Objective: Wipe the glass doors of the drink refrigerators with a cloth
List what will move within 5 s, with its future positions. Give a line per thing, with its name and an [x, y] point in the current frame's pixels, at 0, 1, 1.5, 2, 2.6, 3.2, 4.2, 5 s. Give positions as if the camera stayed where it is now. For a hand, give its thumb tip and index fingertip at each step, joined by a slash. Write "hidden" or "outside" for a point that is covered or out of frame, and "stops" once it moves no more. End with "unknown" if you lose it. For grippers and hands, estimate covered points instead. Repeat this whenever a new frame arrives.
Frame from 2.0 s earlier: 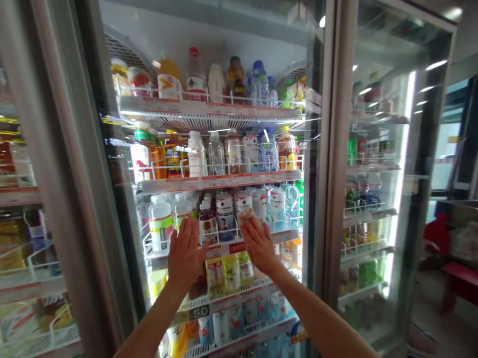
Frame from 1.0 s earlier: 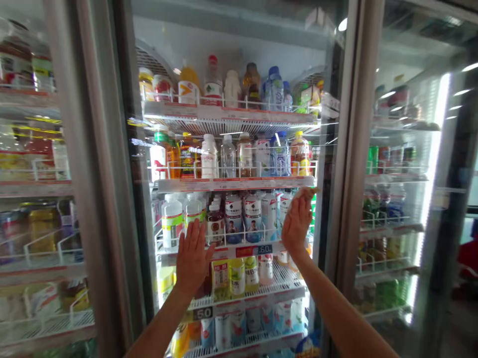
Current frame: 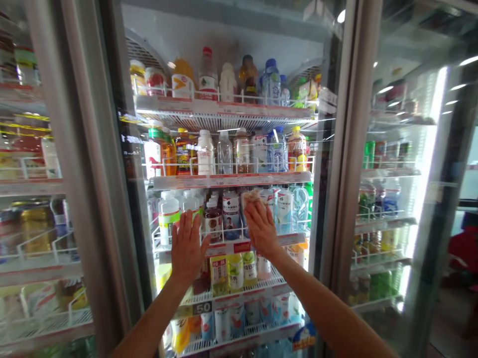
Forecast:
small beige patterned cloth: [252, 200] [281, 177] [265, 172] [226, 198] [138, 196] [223, 197] [189, 123] [312, 146]
left hand: [209, 234]/[198, 217] [196, 233]/[184, 214] [189, 235]/[179, 217] [217, 214]/[216, 198] [181, 216]/[168, 203] [207, 208]/[209, 191] [214, 161]/[208, 138] [291, 165]/[305, 150]
right hand: [261, 219]/[257, 204] [259, 206]/[260, 190] [247, 202]/[250, 183] [264, 207]/[270, 188] [272, 207]/[275, 191] [270, 193]/[271, 176] [292, 180]/[295, 161] [339, 173]/[347, 152]

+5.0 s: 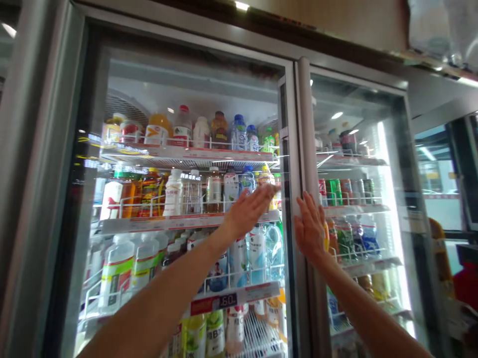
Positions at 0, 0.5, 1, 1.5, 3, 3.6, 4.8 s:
small beige patterned cloth: [270, 189] [295, 204] [262, 171] [193, 143] [194, 203] [227, 222] [150, 270]
left hand: [253, 207]/[264, 193] [275, 209]/[287, 202] [245, 182]/[251, 170] [182, 170]/[184, 155] [179, 224]/[184, 206] [216, 252]/[228, 236] [125, 309]/[148, 292]
right hand: [297, 217]/[298, 197] [315, 215]/[315, 194] [273, 190]/[272, 172] [238, 185]/[236, 167] [230, 216]/[224, 198] [259, 238]/[255, 218] [215, 278]/[206, 258]

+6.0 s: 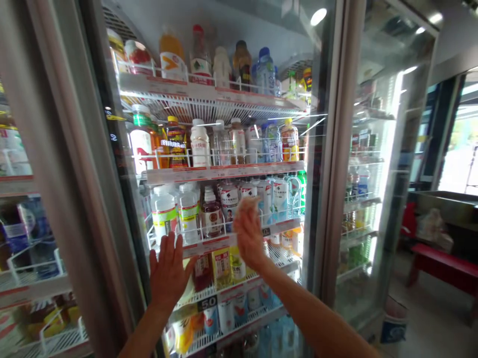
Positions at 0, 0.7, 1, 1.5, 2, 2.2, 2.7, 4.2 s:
small beige patterned cloth: [247, 208] [315, 180] [296, 168] [315, 152] [296, 142] [250, 171] [180, 193] [288, 118]
left hand: [195, 254]/[180, 238] [192, 256]/[181, 239] [192, 239]/[178, 221] [198, 215]/[173, 194] [197, 216]/[172, 195] [197, 215]/[171, 195] [167, 241]/[146, 220] [194, 171]/[177, 148]
right hand: [247, 231]/[242, 217] [292, 196]/[301, 180] [278, 188]/[283, 172] [293, 176]/[301, 159] [275, 176]/[280, 156] [253, 193]/[246, 177] [199, 209]/[179, 196] [282, 143]/[276, 129]

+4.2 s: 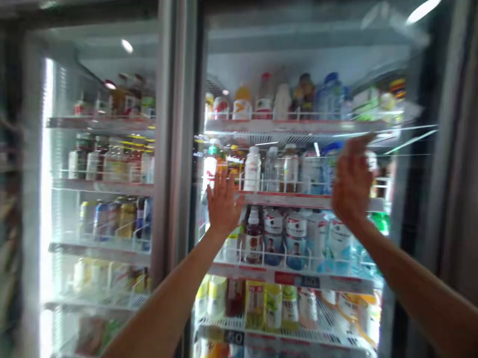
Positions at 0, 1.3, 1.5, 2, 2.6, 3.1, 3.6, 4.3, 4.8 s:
small beige patterned cloth: [359, 146] [249, 117] [304, 76] [241, 136] [230, 111] [247, 125] [309, 139] [366, 171] [311, 169]
left hand: [243, 194]/[233, 173] [221, 164]/[219, 150] [217, 165]/[216, 151] [248, 134]/[237, 118] [248, 123]/[241, 102] [259, 129]/[246, 110] [315, 149]/[314, 126] [357, 186]/[371, 167] [308, 183]/[316, 165]
right hand: [348, 176]/[341, 157] [266, 142]/[253, 125] [282, 115]/[280, 91] [284, 154]/[275, 137] [352, 141]/[359, 120] [383, 146]/[392, 122] [392, 160]/[398, 135] [389, 164]/[396, 140] [343, 179]/[349, 156]

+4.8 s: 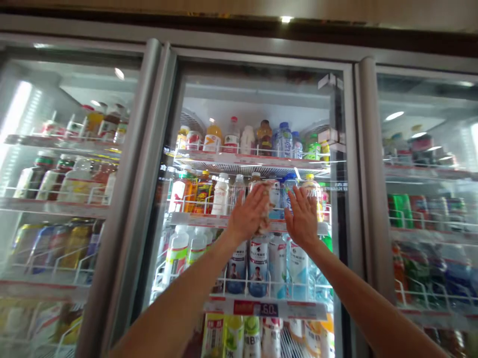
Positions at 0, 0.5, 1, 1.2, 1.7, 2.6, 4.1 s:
small beige patterned cloth: [261, 199] [211, 196] [201, 192] [207, 191] [244, 202] [310, 224] [252, 228]
left hand: [259, 211]/[265, 195] [211, 208]/[213, 190] [208, 204]/[206, 186] [213, 200]/[207, 180] [239, 211]/[245, 194] [300, 234]/[312, 218] [242, 251]/[255, 235]
right hand: [285, 208]/[287, 190] [290, 215]/[295, 196] [300, 215]/[304, 196] [299, 221]/[301, 201] [302, 218]/[302, 199] [322, 221]/[324, 201] [276, 235]/[275, 214]

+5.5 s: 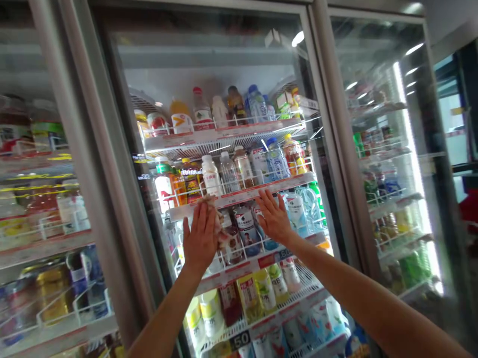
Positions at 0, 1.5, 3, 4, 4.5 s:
small beige patterned cloth: [212, 216] [280, 174] [309, 201] [282, 212] [258, 229]
left hand: [220, 234]/[218, 215] [205, 249]/[190, 234] [209, 260]/[201, 245] [208, 272]/[199, 257] [208, 272]/[199, 258]
right hand: [259, 215]/[254, 198] [284, 195]/[281, 180] [293, 223]/[299, 206] [276, 237]/[278, 220] [266, 248]/[261, 234]

